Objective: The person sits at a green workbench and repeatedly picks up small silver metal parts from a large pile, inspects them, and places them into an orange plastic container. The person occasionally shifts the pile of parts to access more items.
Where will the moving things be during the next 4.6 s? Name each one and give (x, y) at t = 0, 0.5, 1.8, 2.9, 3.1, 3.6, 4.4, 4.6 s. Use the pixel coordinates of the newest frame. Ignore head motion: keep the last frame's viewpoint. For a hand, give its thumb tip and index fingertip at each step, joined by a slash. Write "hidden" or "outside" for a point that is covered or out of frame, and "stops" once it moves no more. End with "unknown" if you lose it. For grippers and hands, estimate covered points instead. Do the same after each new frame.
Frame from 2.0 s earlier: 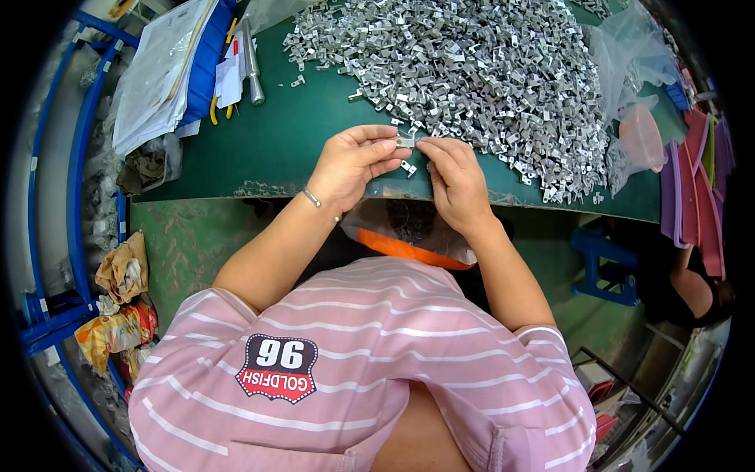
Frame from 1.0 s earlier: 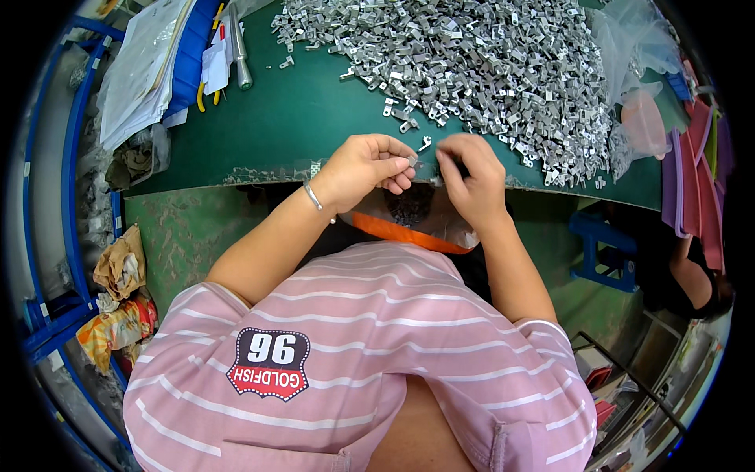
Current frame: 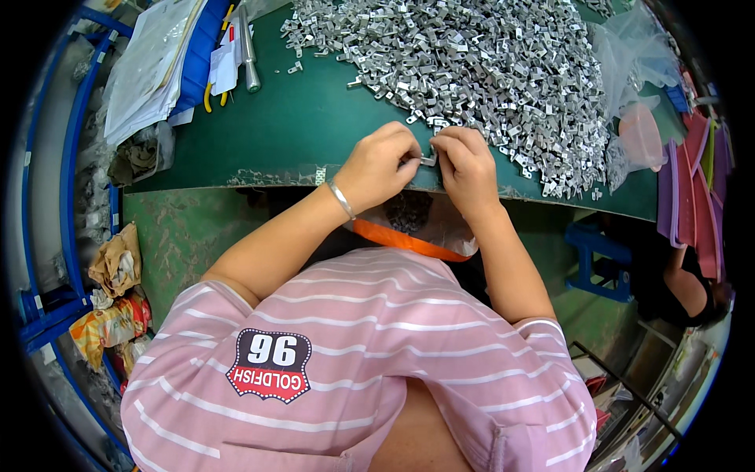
left hand: (413, 162)/(414, 154) (408, 157)/(413, 148) (405, 146)/(407, 143) (397, 109)/(408, 76) (398, 144)/(418, 120) (423, 173)/(420, 153) (414, 192)/(414, 183) (411, 170)/(412, 155)
right hand: (441, 150)/(437, 141) (442, 164)/(438, 152) (459, 166)/(450, 156) (420, 114)/(414, 87) (424, 156)/(416, 131) (454, 169)/(458, 154) (451, 182)/(452, 176) (433, 177)/(437, 165)

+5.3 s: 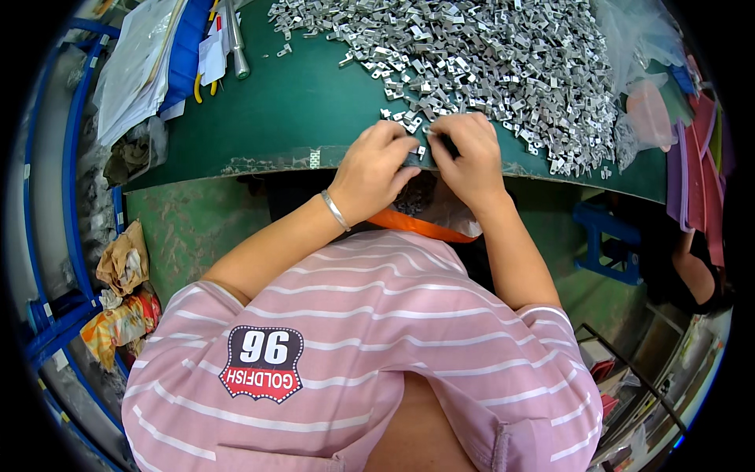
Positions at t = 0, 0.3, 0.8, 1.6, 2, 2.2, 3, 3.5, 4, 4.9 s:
small silver metal bracket: hidden hidden (424, 157) (423, 188) hidden hidden hidden hidden hidden hidden
small silver metal bracket: hidden hidden (423, 135) (423, 135) (412, 128) (417, 149) hidden hidden hidden hidden
left hand: (413, 169)/(413, 151) (422, 174)/(423, 158) (415, 165)/(417, 158) (414, 177)/(418, 170) (396, 129)/(394, 120) (406, 147)/(408, 142) (419, 152)/(422, 137) (415, 114)/(415, 101) (396, 129)/(405, 123) (406, 123)/(406, 123)
right hand: (434, 139)/(433, 130) (450, 148)/(450, 139) (440, 148)/(440, 133) (430, 128)/(426, 113) (445, 132)/(446, 117) (431, 133)/(433, 119) (445, 151)/(443, 141) (433, 107)/(438, 107) (453, 112)/(456, 110) (441, 148)/(436, 135)

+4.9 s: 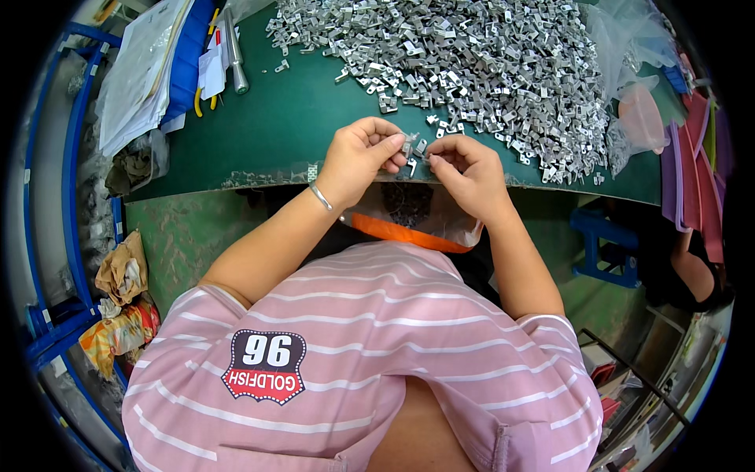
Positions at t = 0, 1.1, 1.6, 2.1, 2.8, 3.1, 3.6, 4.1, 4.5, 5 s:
small silver metal bracket: (408, 145) (424, 197) hidden hidden hidden hidden hidden hidden hidden hidden
small silver metal bracket: hidden hidden (420, 140) (420, 142) (402, 143) (422, 134) (414, 156) hidden hidden hidden
left hand: (401, 137)/(401, 136) (418, 209)/(429, 169) (398, 144)/(402, 128) (392, 152)/(391, 144) (383, 131)/(388, 124) (391, 143)/(390, 119) (410, 164)/(417, 141) (355, 85)/(357, 51) (388, 136)/(400, 98) (402, 140)/(399, 132)
right hand: (435, 160)/(430, 148) (441, 191)/(437, 174) (436, 150)/(435, 128) (436, 151)/(433, 138) (420, 151)/(409, 140) (434, 145)/(426, 135) (422, 169)/(421, 146) (408, 121)/(395, 98) (428, 150)/(420, 125) (453, 156)/(453, 137)

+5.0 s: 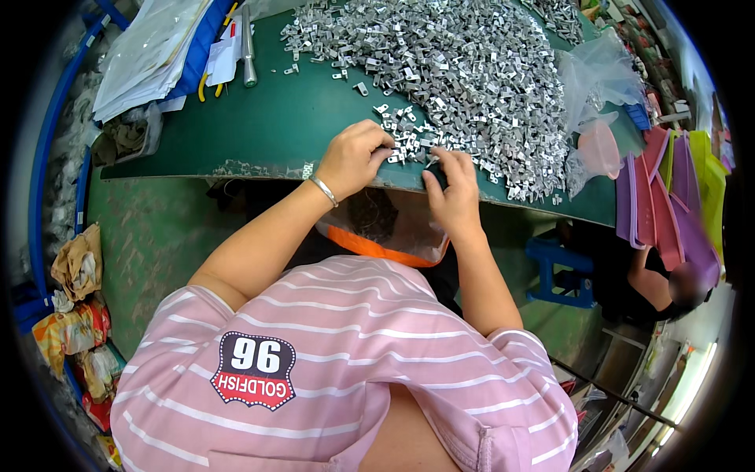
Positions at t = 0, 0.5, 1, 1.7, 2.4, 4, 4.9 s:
small silver metal bracket: hidden hidden hidden hidden (385, 160) outside hidden
left hand: (388, 153)/(387, 146) (396, 151)/(393, 142) (396, 159)/(399, 146) (392, 169)/(394, 163) (379, 168)/(381, 153) outside (392, 167)/(392, 155)
right hand: (431, 172)/(433, 155) (428, 169)/(433, 151) (433, 169)/(436, 164) (424, 179)/(424, 172) (417, 186)/(420, 181) (419, 158)/(422, 146) (433, 166)/(438, 162)

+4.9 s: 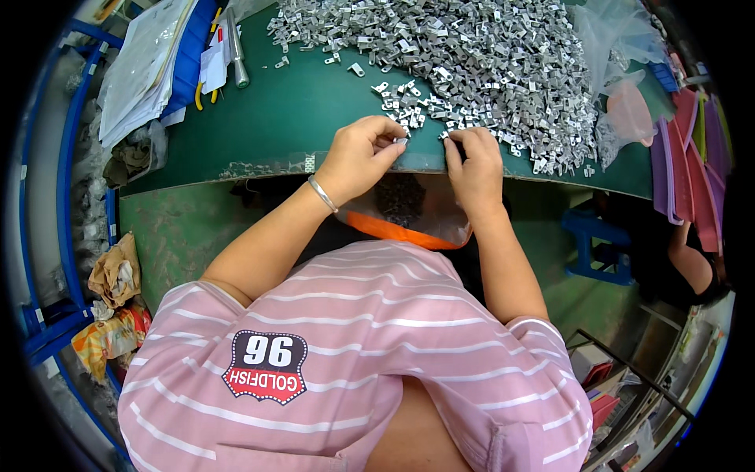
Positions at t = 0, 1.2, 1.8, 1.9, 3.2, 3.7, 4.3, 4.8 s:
small silver metal bracket: hidden hidden (430, 140) (441, 142) (412, 193) hidden hidden hidden
left hand: (402, 148)/(401, 135) (395, 115)/(394, 100) (402, 145)/(401, 132) (401, 145)/(402, 135) (387, 133)/(391, 130) (400, 143)/(404, 124) (389, 145)/(393, 114) (392, 133)/(390, 127)
right hand: (448, 142)/(453, 138) (416, 132)/(406, 114) (435, 154)/(437, 133) (442, 155)/(445, 133) (428, 159)/(426, 150) (423, 148)/(421, 141) (424, 156)/(420, 148) (424, 124)/(423, 117)

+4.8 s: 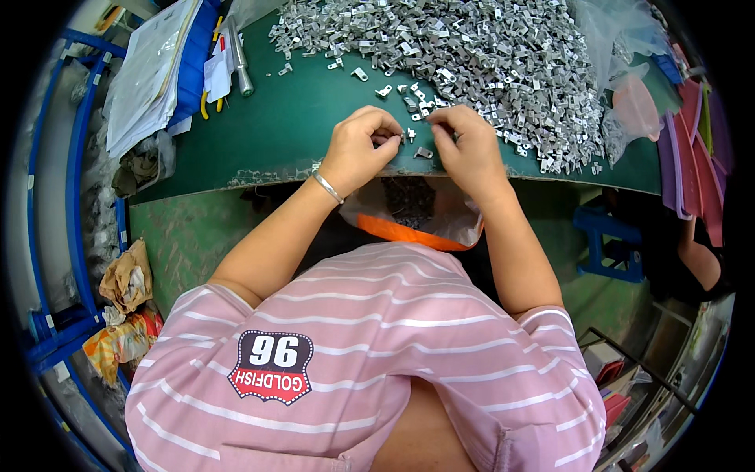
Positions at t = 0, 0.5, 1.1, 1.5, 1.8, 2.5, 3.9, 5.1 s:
left hand: (398, 137)/(396, 131) (377, 141)/(380, 133) (393, 99)/(394, 78) (388, 137)/(398, 128) (394, 133)/(397, 125) (410, 180)/(415, 167) (388, 166)/(390, 152) (423, 156)/(427, 140)
right hand: (430, 128)/(429, 120) (433, 138)/(432, 127) (451, 131)/(456, 108) (466, 140)/(464, 127) (455, 160)/(456, 153) (444, 143)/(446, 132) (414, 170)/(413, 163) (442, 147)/(442, 136)

